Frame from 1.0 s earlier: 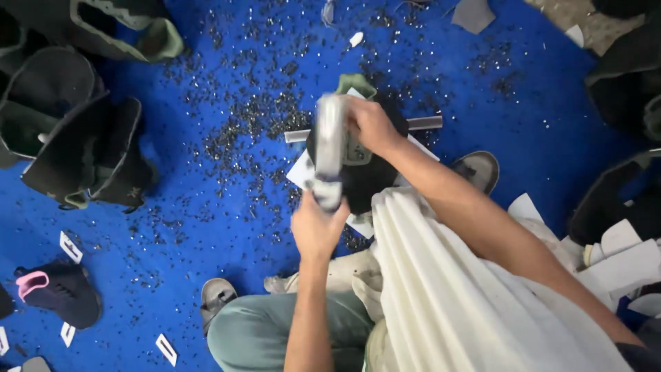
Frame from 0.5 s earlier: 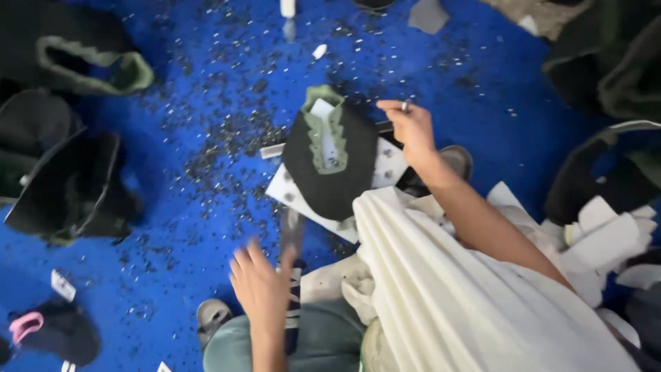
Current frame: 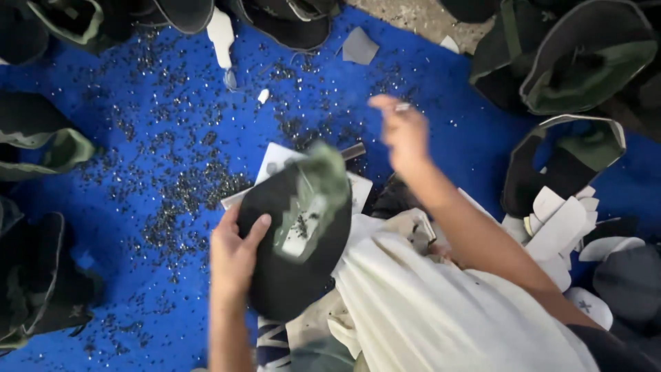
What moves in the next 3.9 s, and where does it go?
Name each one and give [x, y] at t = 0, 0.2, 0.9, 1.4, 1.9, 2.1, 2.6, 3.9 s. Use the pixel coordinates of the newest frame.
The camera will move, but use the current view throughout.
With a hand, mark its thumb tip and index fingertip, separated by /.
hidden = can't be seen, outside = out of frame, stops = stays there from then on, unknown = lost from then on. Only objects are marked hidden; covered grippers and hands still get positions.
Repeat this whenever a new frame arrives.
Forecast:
black shoe upper with green trim: [589, 57] [589, 57] [254, 223] [265, 242] [264, 202] [271, 197] [274, 201] [282, 205]
small metal hole punch: [402, 107] [500, 86] [311, 235] [309, 202] hidden hidden hidden [300, 184]
left hand: [245, 203]/[233, 192] [142, 228]/[144, 216] [237, 262]/[205, 265] [254, 250]/[245, 233] [257, 234]/[268, 213] [280, 248]/[286, 222] [310, 252]/[299, 229] [288, 334]/[253, 322]
right hand: [385, 109]/[378, 104] [481, 63]/[481, 72] [309, 239]/[304, 230] [307, 212]/[290, 198] [308, 193]/[288, 178] [330, 211]/[309, 203] [332, 225]/[312, 211] [294, 190]/[287, 189]

